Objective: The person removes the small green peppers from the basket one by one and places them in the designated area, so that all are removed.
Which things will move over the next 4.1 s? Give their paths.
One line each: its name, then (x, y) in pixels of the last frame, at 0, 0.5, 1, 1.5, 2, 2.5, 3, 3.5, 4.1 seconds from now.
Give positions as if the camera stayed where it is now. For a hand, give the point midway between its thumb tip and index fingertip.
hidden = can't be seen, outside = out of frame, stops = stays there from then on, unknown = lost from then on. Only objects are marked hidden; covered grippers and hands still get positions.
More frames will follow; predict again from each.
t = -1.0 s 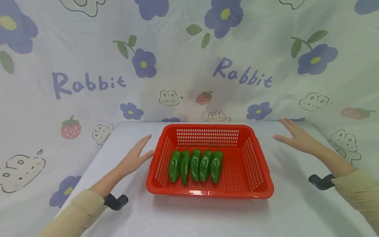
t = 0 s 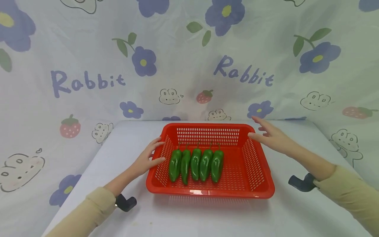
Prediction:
small green pepper: (217, 165) (217, 165) (217, 165) (217, 165) (217, 165) (217, 165) (218, 166) (220, 165) (225, 157)
right hand: (246, 126) (232, 129) (220, 134) (214, 138) (210, 148) (211, 154) (208, 159) (209, 157) (214, 146)

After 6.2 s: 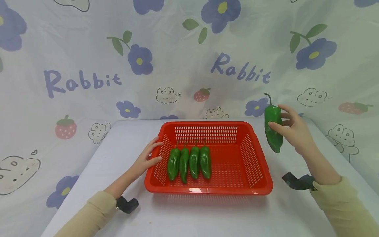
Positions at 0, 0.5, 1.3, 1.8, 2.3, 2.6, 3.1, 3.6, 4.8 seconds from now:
small green pepper: (273, 128) (281, 125) (277, 131) (275, 138) (274, 141) stops
right hand: (270, 114) (275, 112) (271, 121) (268, 129) (267, 133) (267, 133) (268, 133) (271, 128) (244, 109)

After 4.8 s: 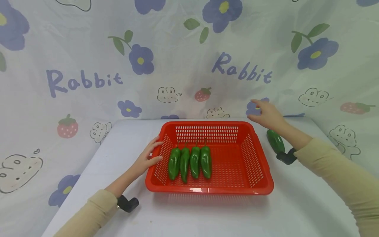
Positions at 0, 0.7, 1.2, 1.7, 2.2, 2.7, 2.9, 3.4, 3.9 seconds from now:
right hand: (245, 109) (211, 121) (198, 136) (196, 147) (195, 152) (196, 154) (196, 155) (197, 152) (197, 147)

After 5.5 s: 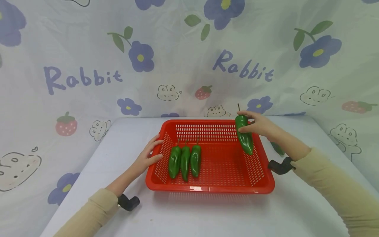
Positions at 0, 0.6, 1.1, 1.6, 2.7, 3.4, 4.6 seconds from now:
small green pepper: (244, 134) (263, 131) (276, 129) (288, 130) (290, 136) (288, 140) (284, 137)
right hand: (232, 122) (252, 119) (266, 118) (280, 119) (283, 126) (282, 130) (284, 128)

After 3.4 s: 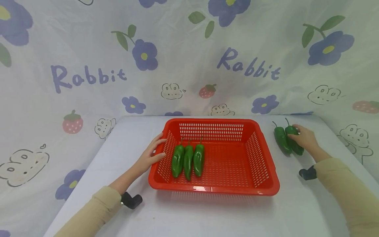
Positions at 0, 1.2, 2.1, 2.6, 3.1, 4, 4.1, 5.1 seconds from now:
right hand: (288, 130) (291, 128) (282, 112) (271, 102) (254, 101) (223, 114) (220, 115) (200, 136)

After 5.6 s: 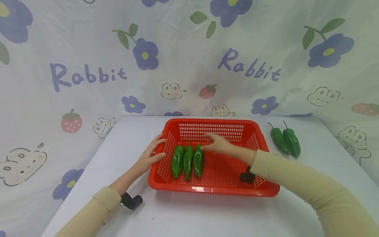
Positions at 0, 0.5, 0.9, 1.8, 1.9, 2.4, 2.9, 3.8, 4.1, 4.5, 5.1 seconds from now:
small green pepper: (198, 161) (198, 161) (198, 161) (198, 162) (198, 162) (201, 160) (202, 154) (206, 140) (211, 135) (225, 129) (250, 125)
right hand: (195, 143) (193, 148) (192, 150) (190, 152) (190, 152) (192, 151) (194, 144) (200, 127) (205, 122) (219, 116) (246, 110)

